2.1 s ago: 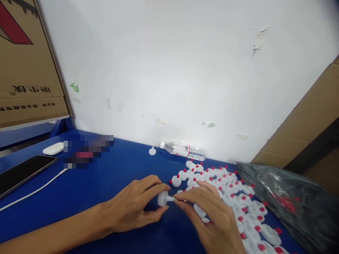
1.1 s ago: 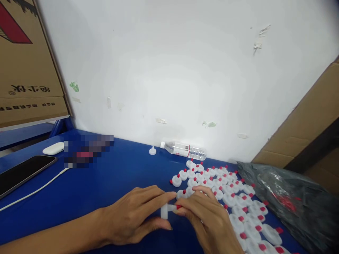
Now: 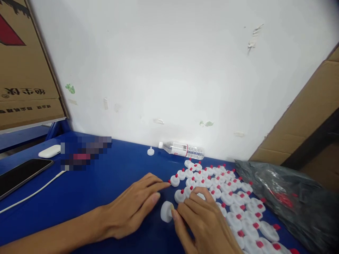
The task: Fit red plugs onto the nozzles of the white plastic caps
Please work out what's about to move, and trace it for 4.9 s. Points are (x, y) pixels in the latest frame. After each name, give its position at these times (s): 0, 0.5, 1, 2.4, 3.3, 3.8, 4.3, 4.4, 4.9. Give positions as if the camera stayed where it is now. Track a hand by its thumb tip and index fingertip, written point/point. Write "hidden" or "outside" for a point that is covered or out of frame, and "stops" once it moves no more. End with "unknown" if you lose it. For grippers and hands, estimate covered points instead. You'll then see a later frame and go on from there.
white plastic nozzle cap: (167, 212) (173, 219) (177, 214) stops
white plastic nozzle cap: (151, 152) (151, 152) (151, 152) (154, 183) (155, 179) (158, 187) (159, 191) (159, 194) (158, 203)
small red plug: hidden hidden hidden hidden hidden hidden (169, 194) (169, 197) (172, 203)
left hand: (159, 198)/(171, 188) (152, 180)/(162, 170) (148, 169)/(156, 153) (157, 184)/(164, 181) (158, 184)/(166, 175) (160, 197)/(164, 182) (163, 204)/(167, 186) (163, 206)/(167, 187) (163, 215)/(168, 195)
right hand: (177, 207)/(178, 225) (176, 204)/(180, 213) (155, 221)/(157, 187) (160, 214)/(160, 189) (166, 216)/(153, 219) (183, 200)/(166, 198) (180, 199)/(168, 198) (179, 199)/(168, 199) (179, 202)/(172, 207)

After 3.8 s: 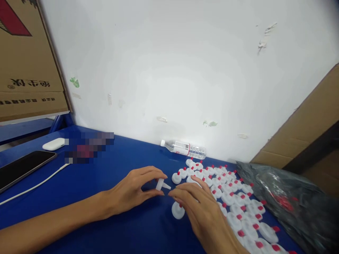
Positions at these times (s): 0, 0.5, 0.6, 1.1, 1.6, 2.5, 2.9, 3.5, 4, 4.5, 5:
white plastic nozzle cap: (161, 184) (162, 189) (163, 191) (162, 200) (163, 213) (164, 210) (164, 210) (164, 191) (163, 191) (162, 190) (160, 189)
small red plug: hidden (173, 192) (172, 194) (175, 201) (174, 213) (171, 214) (170, 214) (163, 186) stops
left hand: (163, 195)/(167, 180) (166, 201)/(170, 184) (166, 203)/(170, 185) (166, 212)/(171, 193) (167, 231)/(172, 209) (173, 231)/(175, 197) (176, 226)/(176, 205) (164, 193)/(169, 187) (162, 193)/(168, 184) (162, 190)/(170, 186) (158, 187)/(167, 177)
right hand: (185, 198)/(169, 196) (183, 197)/(172, 196) (182, 197)/(172, 197) (181, 200)/(175, 205) (185, 213)/(176, 226) (183, 208)/(176, 221) (176, 208)/(172, 222) (253, 158)/(234, 164) (209, 164)/(199, 163) (195, 157)/(198, 172) (194, 151)/(187, 164)

